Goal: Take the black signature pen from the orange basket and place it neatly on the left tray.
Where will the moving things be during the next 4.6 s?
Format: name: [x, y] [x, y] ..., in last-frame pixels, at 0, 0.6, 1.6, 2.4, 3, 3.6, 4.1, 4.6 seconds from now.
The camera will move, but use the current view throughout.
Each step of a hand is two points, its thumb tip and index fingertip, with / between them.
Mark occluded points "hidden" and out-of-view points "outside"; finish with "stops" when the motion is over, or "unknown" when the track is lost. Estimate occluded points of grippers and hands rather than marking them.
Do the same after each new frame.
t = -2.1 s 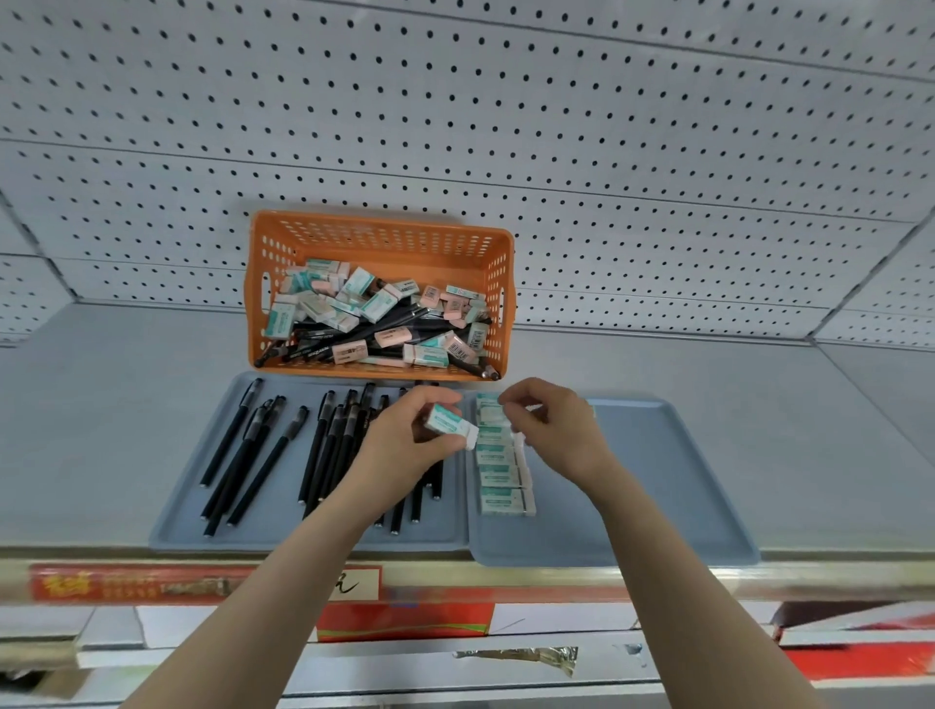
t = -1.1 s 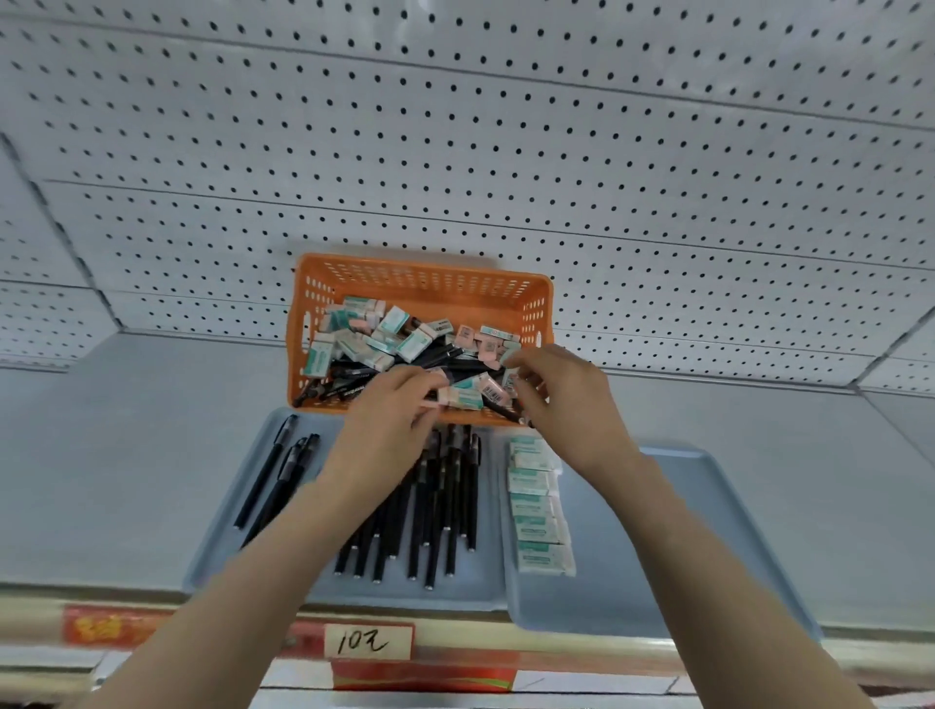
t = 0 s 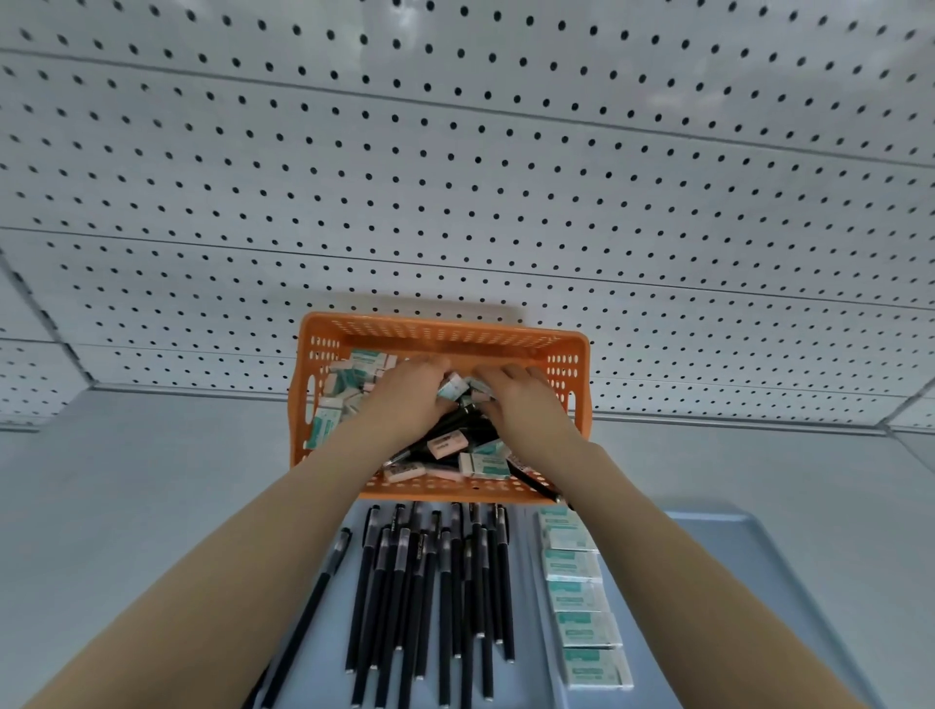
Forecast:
small pink eraser: hidden hidden [525, 523] [655, 548] [745, 546] [718, 533] hidden hidden
small green eraser: hidden hidden hidden hidden hidden hidden [673, 547] [700, 522]
green and white box: [453, 386] [435, 369] [479, 518] [554, 565] [619, 540] [637, 534] [633, 536] [584, 548]
left hand: [450, 400]/[453, 367] [435, 376]/[426, 358] [534, 518]/[518, 510] [593, 590]/[586, 563] [643, 558]/[628, 528] [656, 552]/[653, 525] [656, 554]/[653, 531] [586, 561]/[595, 520]
right hand: [484, 403]/[478, 376] [495, 385]/[485, 363] [601, 577]/[588, 579] [671, 551]/[663, 533] [766, 548]/[755, 534] [714, 537]/[710, 525] [695, 557]/[681, 540] [718, 534]/[708, 513]

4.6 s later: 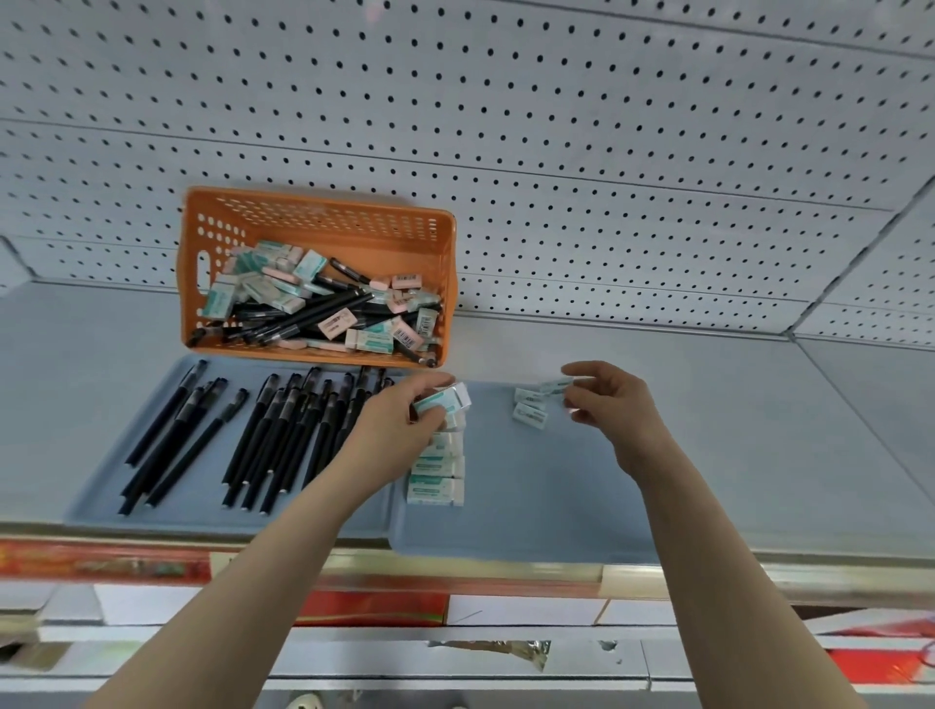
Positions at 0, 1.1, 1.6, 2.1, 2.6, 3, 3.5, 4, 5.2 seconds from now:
small green eraser: [555, 386] [547, 407] [583, 398] [520, 427] hidden hidden hidden hidden hidden
green and white box: [441, 401] [450, 400] [462, 398] [440, 396] [467, 412] [443, 464] stops
bunch of black pens: hidden hidden hidden hidden hidden hidden hidden [317, 304] [345, 267]
left hand: [438, 408]/[453, 376] [442, 407]/[462, 383] [452, 404]/[472, 390] [427, 403]/[442, 392] [451, 416]/[463, 396] [402, 427]/[422, 412] [377, 421]/[400, 408] [261, 326]/[269, 283] [315, 287]/[319, 271]
right hand: [571, 396]/[562, 377] [574, 411]/[550, 404] [597, 411]/[583, 390] [518, 439]/[522, 425] [495, 403]/[492, 397] [465, 457]/[460, 454] [448, 413]/[443, 405] [326, 304]/[329, 286] [354, 287]/[357, 280]

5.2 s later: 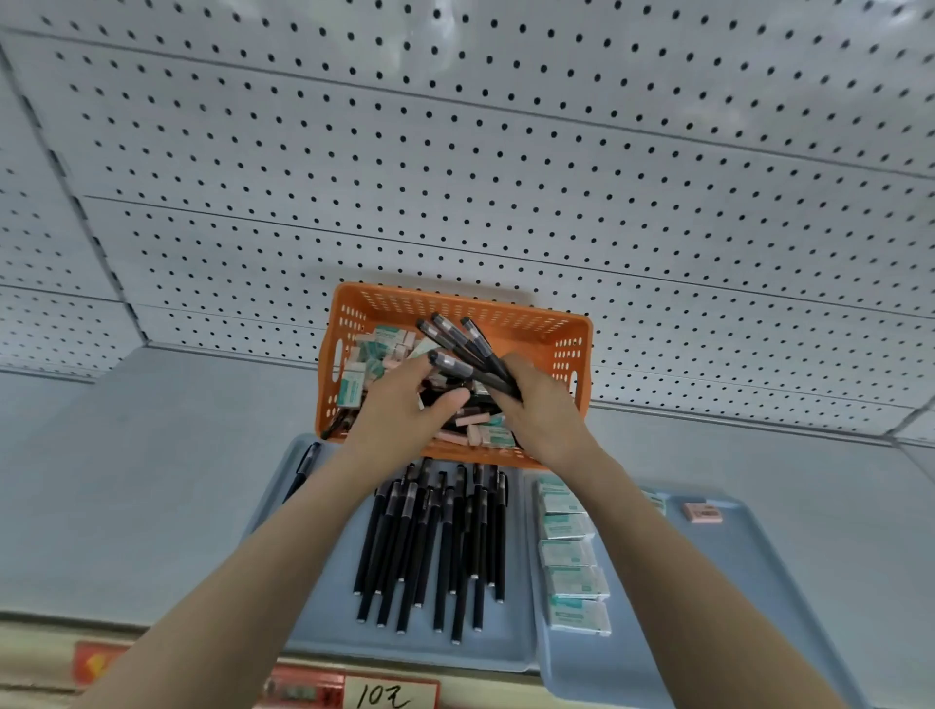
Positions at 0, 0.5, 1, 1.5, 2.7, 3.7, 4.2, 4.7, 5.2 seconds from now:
orange plastic basket: [454, 374] [454, 374] [454, 374] [454, 374] [454, 374] [454, 374] [454, 374] [454, 374] [456, 401]
bunch of black pens: [475, 361] [470, 470] [447, 516] [453, 535] [453, 535] [453, 535] hidden hidden hidden
bunch of black pens: hidden hidden hidden hidden [383, 379] [410, 376] [317, 551] [342, 517] hidden
bunch of black pens: hidden hidden hidden hidden [453, 367] [479, 390] [395, 517] [396, 525] [420, 557]
left hand: [465, 390]/[470, 374] [394, 445]/[412, 418] [389, 526]/[391, 488] [422, 408]/[438, 384] [363, 351]/[364, 327] [386, 346]/[397, 335] [334, 494]/[345, 496] [360, 513]/[354, 478] [353, 515]/[356, 462]
right hand: [490, 385]/[490, 376] [484, 497]/[489, 494] [444, 513]/[468, 520] [499, 405]/[465, 384] [478, 382]/[471, 361] [451, 386]/[448, 389] [382, 548]/[399, 545] [382, 550]/[393, 509] [486, 431]/[473, 356]

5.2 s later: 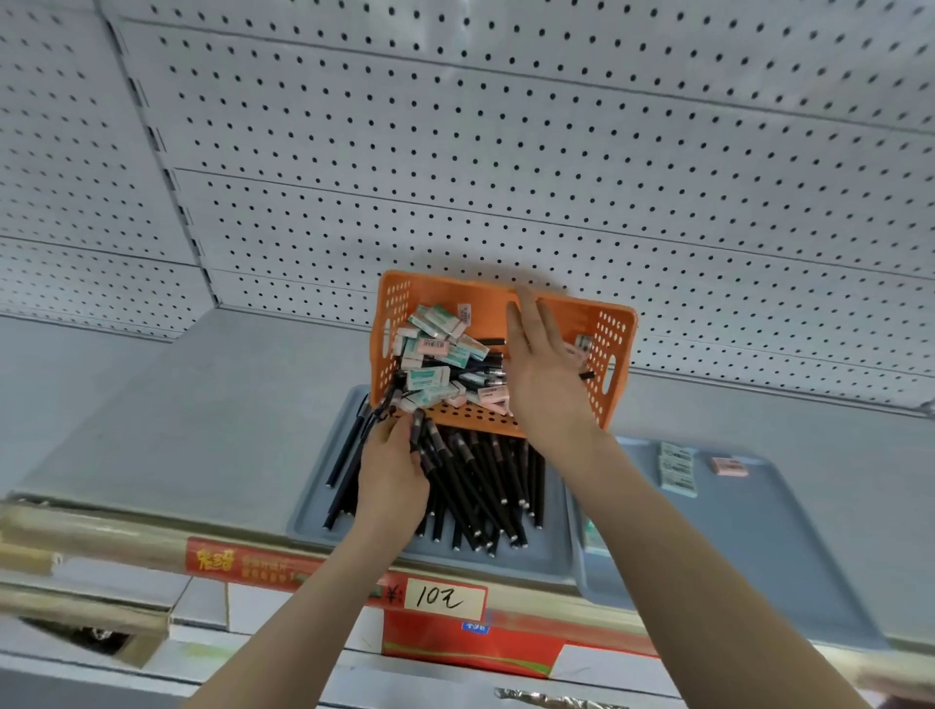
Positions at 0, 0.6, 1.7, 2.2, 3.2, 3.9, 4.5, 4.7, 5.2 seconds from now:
orange plastic basket: [501, 354] [501, 334] stops
few black pens: hidden hidden [568, 366] [556, 345] [450, 327] [421, 421] [418, 458] hidden hidden
few black pens: hidden hidden hidden hidden hidden [486, 362] [510, 343] [485, 448] [466, 461]
left hand: [410, 451]/[411, 407] [500, 505]/[478, 432] [453, 403]/[457, 375] [486, 359]/[482, 330] [449, 295]/[457, 290] [413, 424]/[417, 422] [429, 431]/[405, 411] [464, 463]/[413, 407] [435, 458]/[415, 407]
right hand: [527, 384]/[518, 314] [524, 338]/[510, 287] [573, 386]/[566, 373] [583, 327]/[573, 317] [467, 290]/[469, 277] [521, 367]/[499, 347] [499, 298]/[499, 299] [475, 420]/[485, 432] [463, 451]/[480, 456]

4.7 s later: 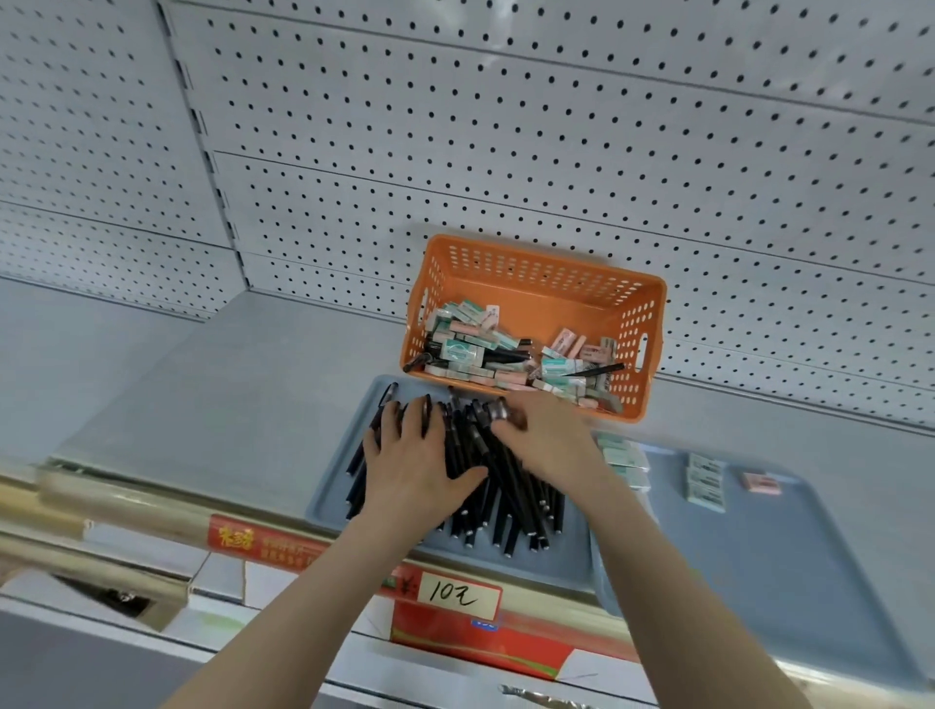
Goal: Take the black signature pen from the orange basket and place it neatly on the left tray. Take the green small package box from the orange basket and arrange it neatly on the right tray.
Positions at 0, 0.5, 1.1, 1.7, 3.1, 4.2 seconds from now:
few black pens: [507, 446] [486, 457] hidden hidden hidden hidden
green and white box: hidden hidden hidden hidden [587, 389] [635, 467]
green and white box: hidden hidden hidden [486, 325] [692, 449] hidden
left hand: [484, 460]/[436, 399] [456, 452]/[438, 399] [431, 338]/[423, 295] [429, 340]/[422, 295] [607, 384]/[602, 390] [626, 477]/[620, 455]
right hand: [499, 416]/[508, 429] [484, 446]/[501, 453] [439, 356]/[450, 293] [473, 334]/[467, 319] [692, 428]/[678, 418] [655, 457]/[654, 440]

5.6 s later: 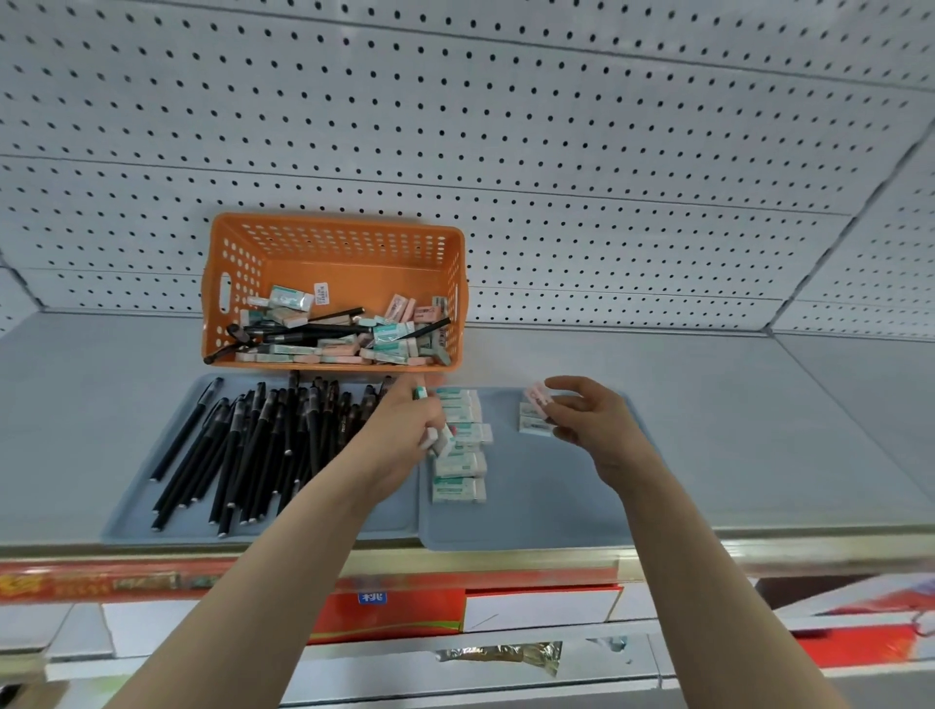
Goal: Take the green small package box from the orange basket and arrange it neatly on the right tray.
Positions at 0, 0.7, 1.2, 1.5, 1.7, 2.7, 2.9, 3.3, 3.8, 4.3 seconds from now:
small pink eraser: [539, 396] [593, 417] [593, 416] [593, 415] [592, 414] [592, 414] [592, 414] [592, 414] [592, 414] hidden
green and white box: [440, 439] [494, 426] [493, 415] [515, 404] [516, 418] [498, 465] stops
green and white box: [419, 392] [459, 396] [456, 386] [410, 392] [412, 410] [464, 412] [495, 442] [491, 434] stops
left hand: [435, 423]/[453, 386] [467, 426]/[480, 368] [476, 404]/[464, 360] [410, 384]/[406, 360] [410, 404]/[410, 383] [446, 403]/[452, 379] [445, 436]/[442, 402] [447, 446]/[448, 421] [329, 366]/[337, 335] [347, 354]/[360, 317]
right hand: [546, 405]/[544, 387] [602, 429]/[593, 415] [518, 400]/[514, 397] [521, 408]/[511, 386] [526, 423]/[514, 394] [473, 414]/[476, 401] [519, 456]/[517, 437] [504, 471]/[498, 447] [419, 341]/[407, 307] [384, 327]/[385, 317]

